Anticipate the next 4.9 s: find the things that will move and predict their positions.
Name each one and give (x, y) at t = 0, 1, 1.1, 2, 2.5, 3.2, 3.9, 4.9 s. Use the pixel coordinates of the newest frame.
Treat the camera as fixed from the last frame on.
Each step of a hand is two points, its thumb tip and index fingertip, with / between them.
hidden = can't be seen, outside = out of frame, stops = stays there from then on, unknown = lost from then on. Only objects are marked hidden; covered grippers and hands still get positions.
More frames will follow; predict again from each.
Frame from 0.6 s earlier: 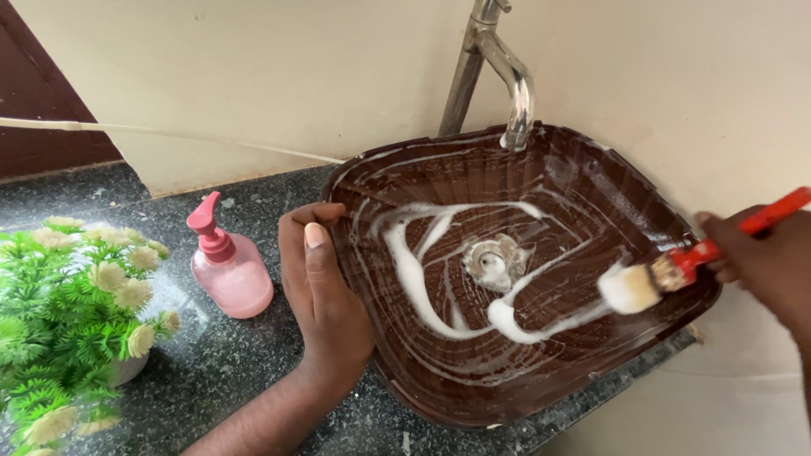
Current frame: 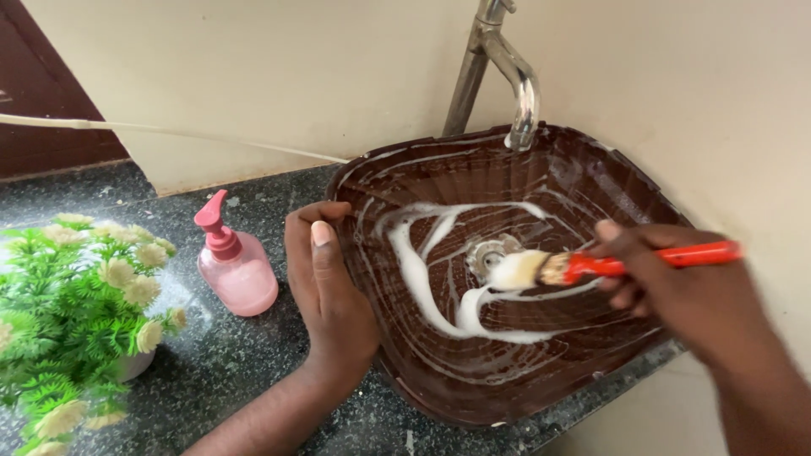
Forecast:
red-handled paintbrush: (608, 266) (704, 236) (728, 235) (617, 247) (646, 256) (565, 274) (556, 271) (536, 184)
right hand: (602, 231)/(600, 259) (722, 223)/(715, 217) (747, 223)/(741, 220) (628, 235)/(616, 229) (664, 241)/(648, 241) (566, 289)/(555, 260) (572, 302)/(546, 273) (552, 180)/(540, 169)

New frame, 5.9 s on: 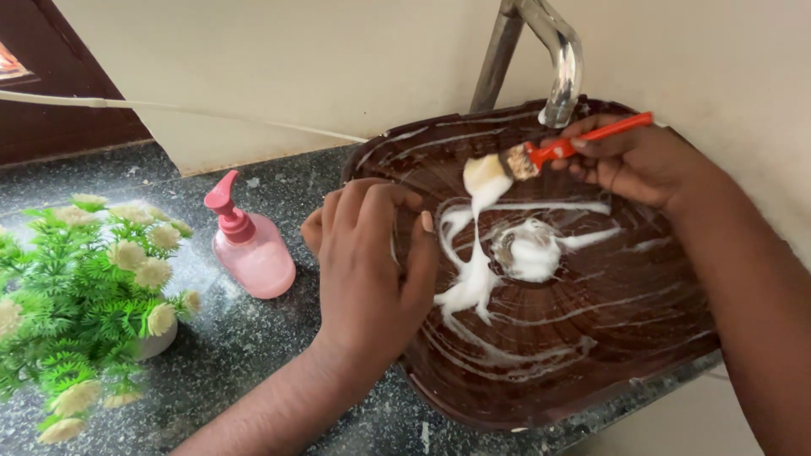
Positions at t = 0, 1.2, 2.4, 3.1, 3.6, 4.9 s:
red-handled paintbrush: (558, 149) (580, 200) (566, 166) (597, 187) (527, 201) (565, 252)
left hand: (423, 223)/(411, 206) (429, 239)/(427, 213) (416, 248)/(429, 201) (419, 239)/(423, 190) (427, 237)/(421, 194) (429, 231)/(422, 210)
right hand: (580, 143)/(568, 136) (606, 153)/(587, 183) (590, 116)/(584, 150) (602, 145)/(593, 168) (539, 192)/(533, 188) (594, 235)/(570, 238)

